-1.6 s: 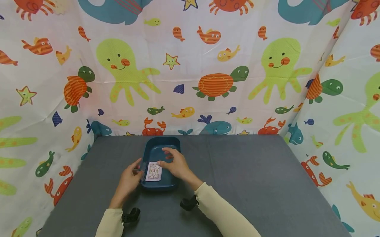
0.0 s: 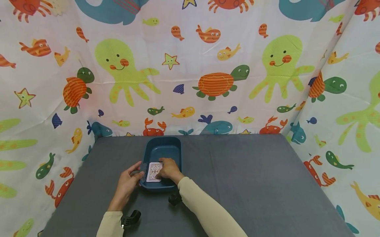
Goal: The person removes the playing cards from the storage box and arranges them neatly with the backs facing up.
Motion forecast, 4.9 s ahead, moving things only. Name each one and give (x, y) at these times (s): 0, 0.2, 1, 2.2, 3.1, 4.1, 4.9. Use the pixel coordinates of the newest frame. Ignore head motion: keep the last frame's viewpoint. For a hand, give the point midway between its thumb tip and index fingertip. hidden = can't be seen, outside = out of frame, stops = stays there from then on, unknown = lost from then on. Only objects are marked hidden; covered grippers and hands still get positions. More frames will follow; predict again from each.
playing card with patterned back: (154, 172) (155, 171) (155, 168) (168, 164) (192, 155) (201, 150) (198, 146)
right hand: (160, 168) (160, 167) (160, 158) (174, 153) (197, 144) (207, 140) (203, 138)

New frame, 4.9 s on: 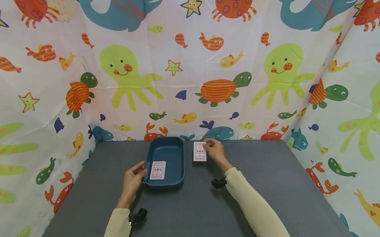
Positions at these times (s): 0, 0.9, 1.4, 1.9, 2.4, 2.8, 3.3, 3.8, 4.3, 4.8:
right hand: (205, 143) (199, 144) (199, 145) (200, 143) (202, 141) (199, 144) (186, 147) (172, 152) (164, 154) (160, 159)

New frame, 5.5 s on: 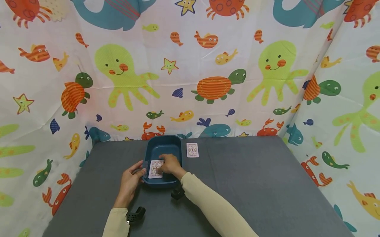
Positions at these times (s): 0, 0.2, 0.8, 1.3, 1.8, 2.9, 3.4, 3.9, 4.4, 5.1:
playing card with patterned back: (156, 169) (156, 169) (156, 168) (155, 167) (155, 161) (176, 161) (190, 157) (202, 152) (208, 150) (209, 148)
right hand: (161, 163) (161, 164) (161, 164) (161, 158) (162, 151) (181, 149) (195, 146) (207, 142) (212, 141) (215, 140)

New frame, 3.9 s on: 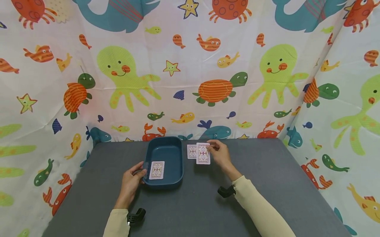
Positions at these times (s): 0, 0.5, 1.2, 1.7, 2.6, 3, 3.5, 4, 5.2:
playing card with patterned back: (203, 153) (209, 152) stops
right hand: (208, 144) (213, 143) (216, 142) (215, 143) (214, 144) (216, 142) (212, 141) (204, 140) (175, 149)

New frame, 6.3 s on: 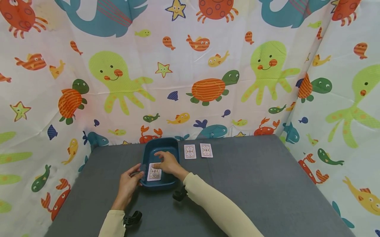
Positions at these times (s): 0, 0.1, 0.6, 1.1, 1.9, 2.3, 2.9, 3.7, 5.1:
playing card with patterned back: (154, 172) (154, 172) (154, 172) (154, 172) (154, 170) (154, 169) (153, 163) (165, 158) (206, 161)
right hand: (156, 160) (156, 160) (158, 163) (159, 166) (159, 165) (159, 160) (159, 154) (170, 149) (210, 151)

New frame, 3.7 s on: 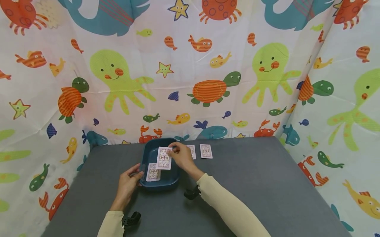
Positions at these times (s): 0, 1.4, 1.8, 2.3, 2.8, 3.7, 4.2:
playing card with patterned back: (164, 158) (206, 162) (217, 157) (221, 155) stops
right hand: (170, 149) (210, 151) (220, 149) (225, 147) stops

